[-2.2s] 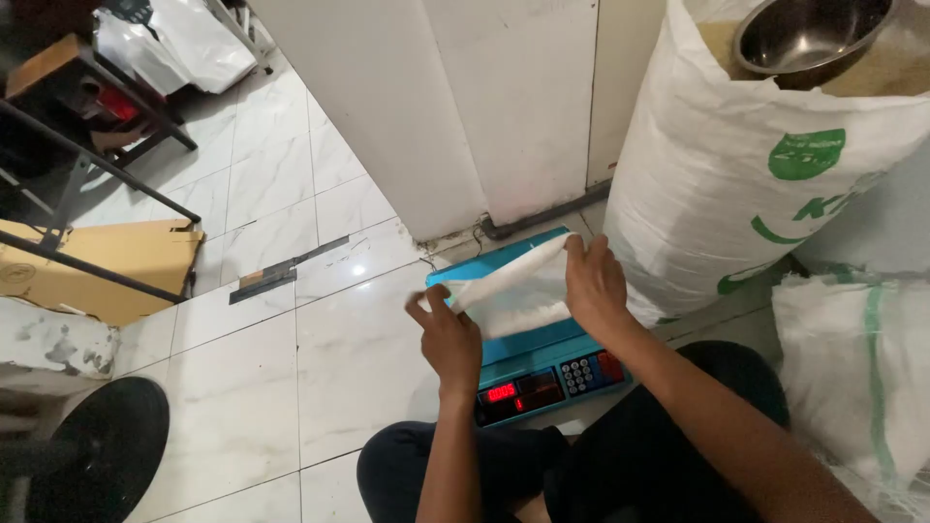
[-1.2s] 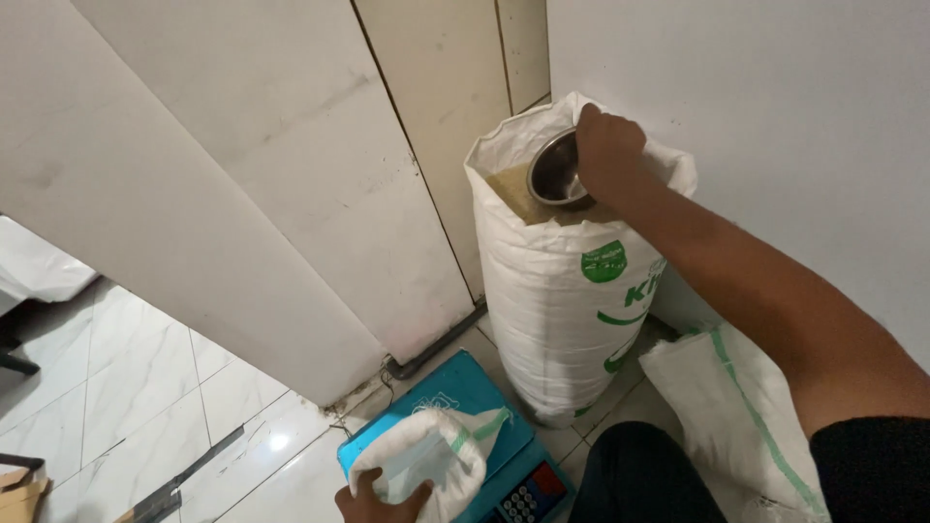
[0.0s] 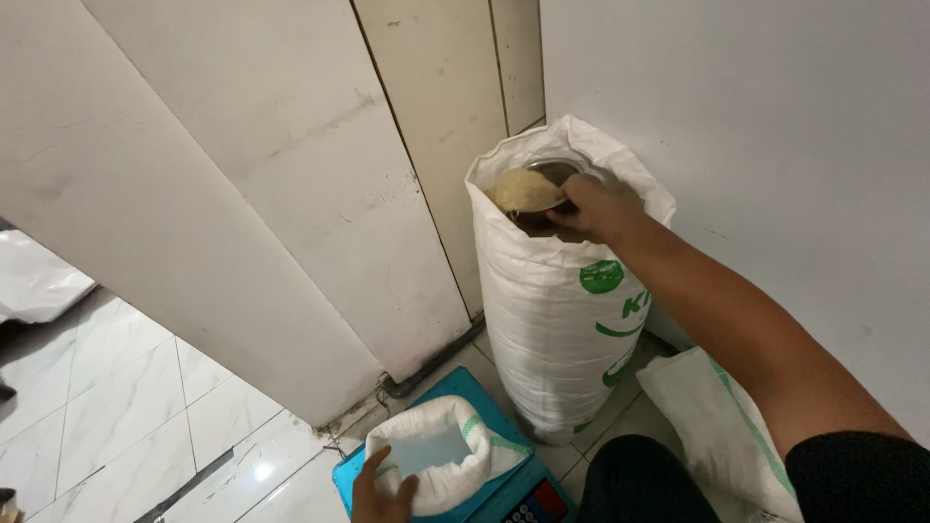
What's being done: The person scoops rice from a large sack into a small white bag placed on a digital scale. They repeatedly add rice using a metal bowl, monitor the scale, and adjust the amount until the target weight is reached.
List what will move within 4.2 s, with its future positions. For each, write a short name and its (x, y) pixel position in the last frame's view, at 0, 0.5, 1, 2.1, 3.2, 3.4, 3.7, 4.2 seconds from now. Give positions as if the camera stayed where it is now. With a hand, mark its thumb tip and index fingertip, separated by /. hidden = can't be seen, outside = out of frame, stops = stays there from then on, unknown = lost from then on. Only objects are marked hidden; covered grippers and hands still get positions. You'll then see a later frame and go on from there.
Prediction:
metal bowl: (545, 196) (560, 169) (469, 226) (423, 376) (419, 384) (416, 385) stops
small white woven bag with green stripe: (436, 455) (428, 452) (415, 466) (430, 462) (428, 465) stops
left hand: (412, 475)/(386, 449) (406, 475)/(376, 455) (375, 483)/(363, 463) (391, 472)/(379, 465) (384, 477)/(375, 468) stops
right hand: (552, 209)/(563, 201) (584, 181)/(587, 162) (483, 198)/(479, 203) (443, 407)/(439, 353) (436, 423)/(437, 341) (433, 427)/(435, 344) (429, 431)/(430, 344) (431, 436)/(428, 348)

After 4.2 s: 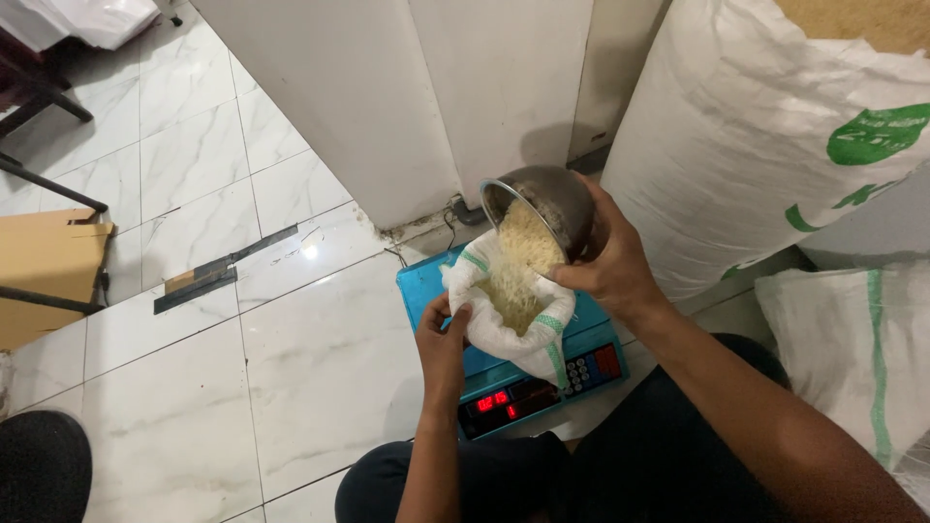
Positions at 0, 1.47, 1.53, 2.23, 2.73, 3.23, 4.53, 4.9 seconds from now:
metal bowl: (539, 216) (522, 249) (530, 229) (635, 297) outside outside outside (539, 192)
small white woven bag with green stripe: (511, 309) (497, 315) (496, 307) (507, 294) (520, 298) (519, 297) (509, 281) (497, 279)
left hand: (469, 302)/(458, 289) (450, 308)/(458, 298) (440, 299)/(451, 289) (514, 239)/(485, 256) (473, 305)/(434, 319) (475, 312)/(472, 317) (475, 303)/(470, 300) (469, 293)/(456, 284)
right hand: (549, 278)/(574, 173) (540, 268)/(539, 244) (550, 251)/(544, 233) (672, 346)/(677, 284) outside outside outside (575, 212)/(555, 182)

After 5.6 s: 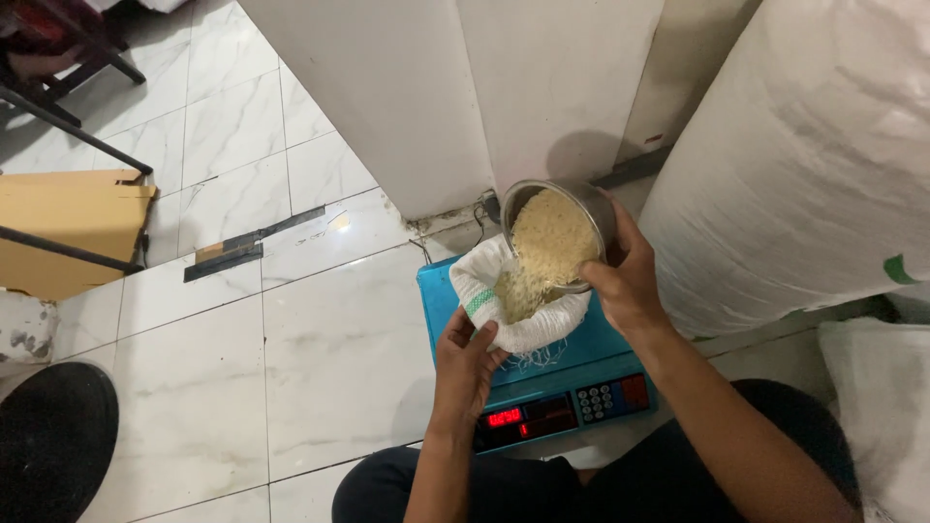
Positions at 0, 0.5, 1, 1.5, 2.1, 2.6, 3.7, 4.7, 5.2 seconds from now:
metal bowl: (559, 234) (550, 231) (542, 235) (540, 234) (530, 248) (576, 235) (785, 202) outside outside
small white woven bag with green stripe: (516, 301) (515, 298) (514, 300) (514, 301) (507, 304) (517, 306) (533, 319) stops
left hand: (496, 318)/(481, 297) (495, 316)/(480, 295) (493, 320)/(485, 295) (493, 319)/(485, 296) (491, 320)/(485, 296) (487, 315)/(475, 303) (486, 258)/(436, 264) (798, 245)/(829, 199) (436, 316)/(409, 320)
right hand: (576, 271)/(596, 193) (571, 279)/(591, 188) (568, 275)/(578, 191) (561, 276)/(575, 191) (533, 301)/(559, 203) (603, 248)/(605, 189) (863, 235)/(883, 186) outside outside

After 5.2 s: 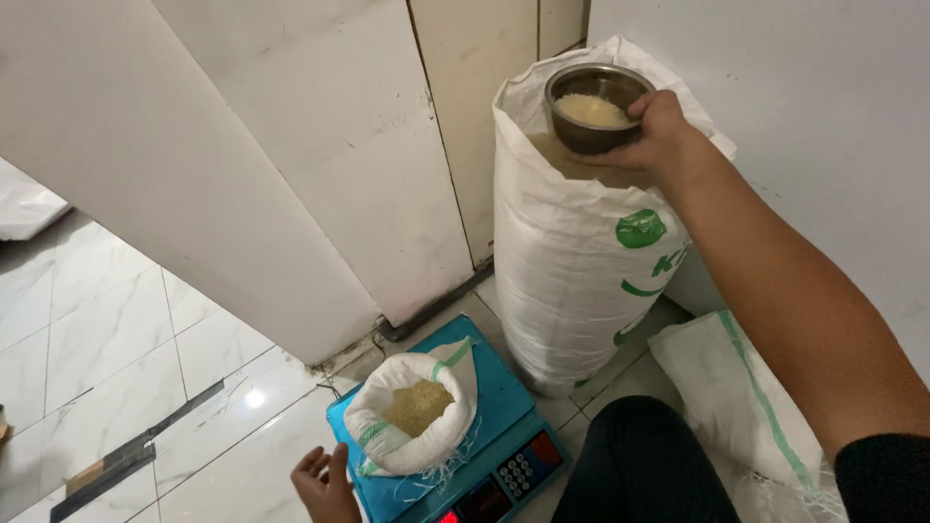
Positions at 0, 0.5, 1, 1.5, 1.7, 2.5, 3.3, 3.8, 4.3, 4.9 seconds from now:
metal bowl: (599, 108) (465, 164) (408, 342) (401, 342) (398, 341) (383, 338) (558, 245) (593, 91) (575, 148) (584, 115)
left hand: (340, 439)/(317, 453) (406, 454)/(376, 447) (398, 449)/(370, 441) (398, 450)/(372, 443) (397, 450)/(371, 442) (397, 451)/(371, 443) (400, 454)/(367, 444) (585, 267)/(603, 197) (559, 296)/(583, 243) (317, 446)/(320, 448)
right hand: (630, 119)/(607, 103) (460, 167)/(452, 102) (445, 352)/(419, 291) (445, 351)/(410, 296) (442, 348)/(407, 295) (428, 340)/(386, 298) (587, 264)/(612, 218) (607, 87)/(598, 61) (594, 132)/(595, 133) (618, 131)/(610, 119)

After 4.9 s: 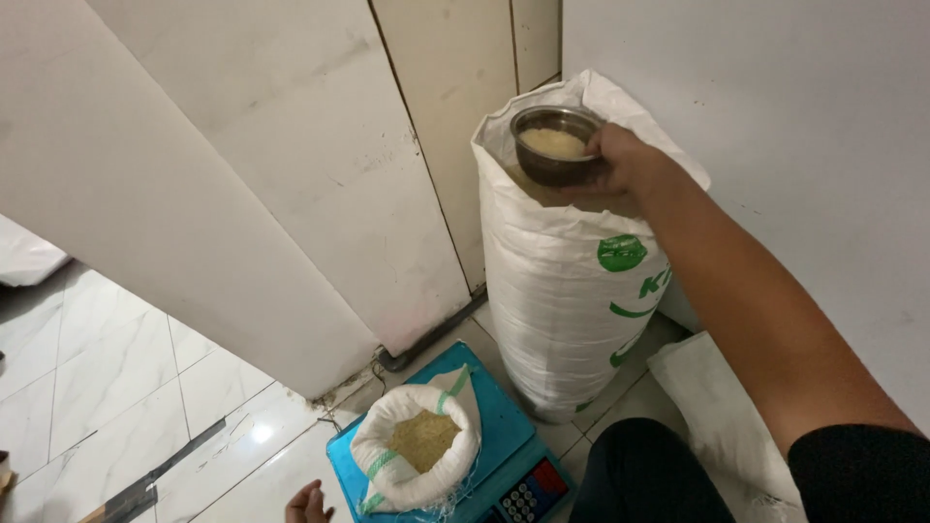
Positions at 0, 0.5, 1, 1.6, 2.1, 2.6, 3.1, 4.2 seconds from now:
metal bowl: (558, 144) (474, 118) (400, 347) (402, 377) (403, 375) (400, 380) (398, 381) (381, 378)
small white woven bag with green stripe: (418, 443) (383, 462) (364, 464) (377, 460) (389, 458) (392, 460) (396, 456) (405, 453)
left hand: (314, 483)/(318, 484) (400, 496)/(393, 498) (410, 496)/(410, 511) (365, 505)/(392, 502) (362, 508)/(392, 502) (379, 500)/(392, 499) (396, 491)/(408, 500) (398, 490)/(410, 502)
right hand: (591, 157)/(584, 145) (501, 124)/(482, 100) (430, 366)/(411, 313) (443, 380)/(404, 330) (445, 376)/(404, 328) (445, 375)/(400, 334) (441, 373)/(394, 336) (423, 378)/(374, 365)

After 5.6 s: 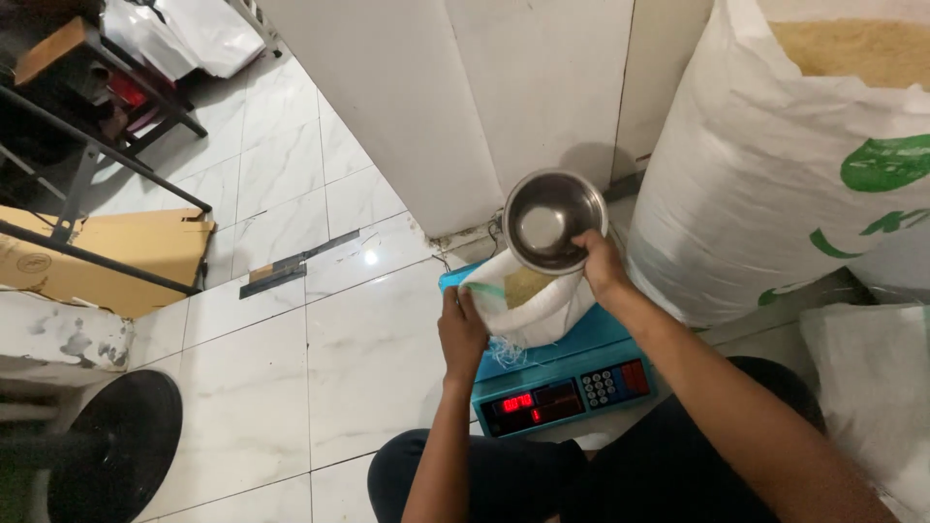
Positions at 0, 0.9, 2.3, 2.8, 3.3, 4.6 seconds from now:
metal bowl: (555, 221) outside hidden (601, 170) (590, 231) (579, 234)
left hand: (460, 290)/(472, 300) (735, 175)/(815, 94) (469, 328)/(472, 322) (484, 337)/(481, 333) (503, 337)/(500, 331) (493, 333)/(499, 330)
right hand: (574, 239)/(572, 240) outside unknown

